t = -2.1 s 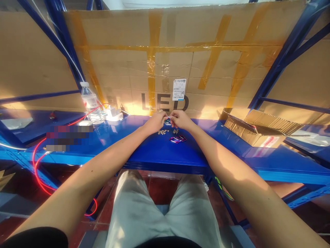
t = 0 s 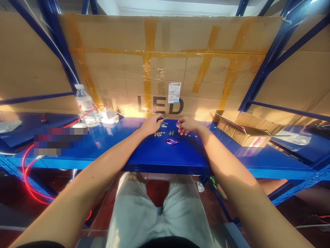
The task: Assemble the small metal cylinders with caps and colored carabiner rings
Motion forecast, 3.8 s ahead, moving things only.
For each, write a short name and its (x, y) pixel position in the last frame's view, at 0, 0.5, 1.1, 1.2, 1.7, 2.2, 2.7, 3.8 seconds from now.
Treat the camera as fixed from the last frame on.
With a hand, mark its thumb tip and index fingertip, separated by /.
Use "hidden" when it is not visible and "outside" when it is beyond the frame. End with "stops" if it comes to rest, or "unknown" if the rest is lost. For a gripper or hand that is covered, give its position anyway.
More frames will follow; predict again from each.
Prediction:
purple metal cylinder: (160, 119) (166, 120) (168, 120) (168, 120) (168, 120) (168, 121) (167, 121) (164, 122)
small silver end cap: (177, 125) (170, 122) (169, 120) (169, 120) (169, 120) hidden hidden (166, 122)
left hand: (162, 120)/(164, 120) (166, 123)/(170, 120) (165, 122)/(170, 120) (165, 122)/(170, 120) (165, 123)/(170, 121) (165, 123)/(171, 121) (164, 122)/(168, 122) (162, 123)/(164, 123)
right hand: (175, 129)/(177, 127) (171, 124)/(169, 119) (168, 121)/(172, 124) (167, 121)/(172, 124) (168, 121)/(171, 125) (170, 122)/(170, 125) (170, 120)/(171, 125) (163, 126)/(167, 128)

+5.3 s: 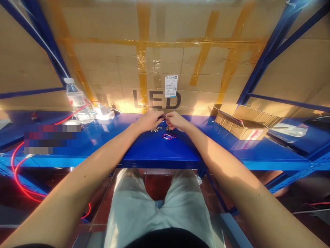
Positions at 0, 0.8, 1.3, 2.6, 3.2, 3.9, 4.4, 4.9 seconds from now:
left hand: (161, 119)/(164, 118) (160, 117)/(163, 117) (161, 118)/(164, 117) (163, 119)/(166, 120) (163, 120)/(164, 119) (163, 118)/(164, 118) (160, 117)/(161, 117) (161, 117)/(161, 109)

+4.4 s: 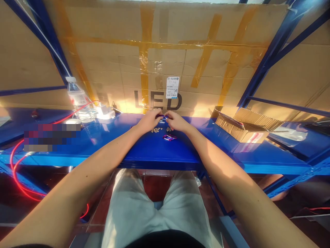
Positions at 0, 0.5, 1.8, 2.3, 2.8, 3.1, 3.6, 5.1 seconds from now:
purple metal cylinder: (163, 116) (163, 117) (157, 120) stops
left hand: (160, 117)/(162, 118) (162, 118)/(162, 110) (146, 98)/(165, 106) (146, 97)/(164, 106) (147, 98)/(165, 106) (147, 98)/(165, 106) stops
right hand: (163, 121)/(165, 118) (164, 118)/(163, 121) (156, 122)/(154, 125) (155, 122)/(156, 126) (156, 123)/(154, 125) stops

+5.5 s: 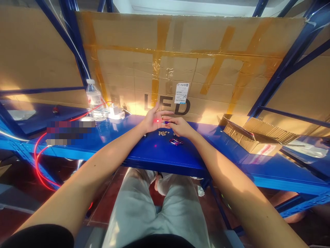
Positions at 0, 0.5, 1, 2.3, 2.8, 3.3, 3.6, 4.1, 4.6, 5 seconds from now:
purple metal cylinder: (166, 123) (166, 123) (168, 121) (158, 122) (157, 122) (155, 119) (145, 132) stops
purple metal cylinder: hidden hidden hidden hidden hidden hidden (176, 127) (176, 121) stops
left hand: (159, 102)/(174, 112) (160, 100)/(175, 113) (166, 104)/(173, 114) (159, 126)/(158, 125) (157, 125)/(157, 125) (156, 123)/(155, 123) (149, 134)/(152, 129) (161, 123)/(162, 115) (165, 128)/(165, 127) (160, 135)/(161, 133)
right hand: (167, 125)/(163, 126) (167, 125)/(162, 126) (168, 124)/(164, 123) (171, 127)/(169, 127) (174, 126)/(172, 128) (175, 127)/(174, 130) (177, 128)/(177, 130) (176, 120)/(175, 124) (172, 120)/(175, 123) (170, 121)/(175, 124)

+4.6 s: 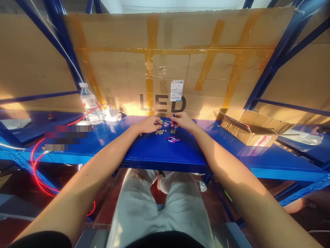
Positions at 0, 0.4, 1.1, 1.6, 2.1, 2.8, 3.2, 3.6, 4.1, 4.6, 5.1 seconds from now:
purple metal cylinder: (173, 116) (173, 117) (172, 118) (172, 119) (172, 119) (170, 120) (168, 120) (170, 120) (171, 119) stops
small button batteries: hidden (158, 131) (156, 130) (157, 130) (158, 131) (158, 129) (160, 122) (159, 119) (168, 120) stops
left hand: (162, 127)/(162, 126) (157, 134)/(158, 132) (156, 133)/(155, 131) (156, 132)/(155, 131) (154, 131)/(158, 133) (157, 130)/(157, 131) (159, 125)/(161, 124) (161, 119)/(160, 120) (169, 120)/(170, 119) stops
right hand: (169, 118)/(172, 121) (167, 120)/(172, 122) (168, 122)/(171, 124) stops

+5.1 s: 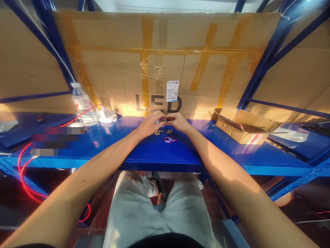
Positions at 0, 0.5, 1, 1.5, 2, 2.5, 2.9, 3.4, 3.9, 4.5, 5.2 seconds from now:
left hand: (164, 122)/(165, 121) (162, 122)/(162, 120) (164, 126)/(164, 122) (162, 120)/(160, 118) (163, 120)/(161, 120) (161, 118)/(162, 116) (163, 120)/(164, 121) (165, 120)/(168, 121) (166, 120)/(169, 119) (166, 121)/(168, 122) (148, 130)/(151, 129)
right hand: (164, 125)/(162, 121) (166, 120)/(164, 119) (164, 119)/(167, 118) (163, 119)/(168, 118) (165, 120)/(168, 119) (165, 121)/(168, 118) (165, 122)/(168, 118) (167, 122)/(169, 117) (168, 121)/(170, 116) (166, 125)/(166, 119) (170, 124)/(168, 121)

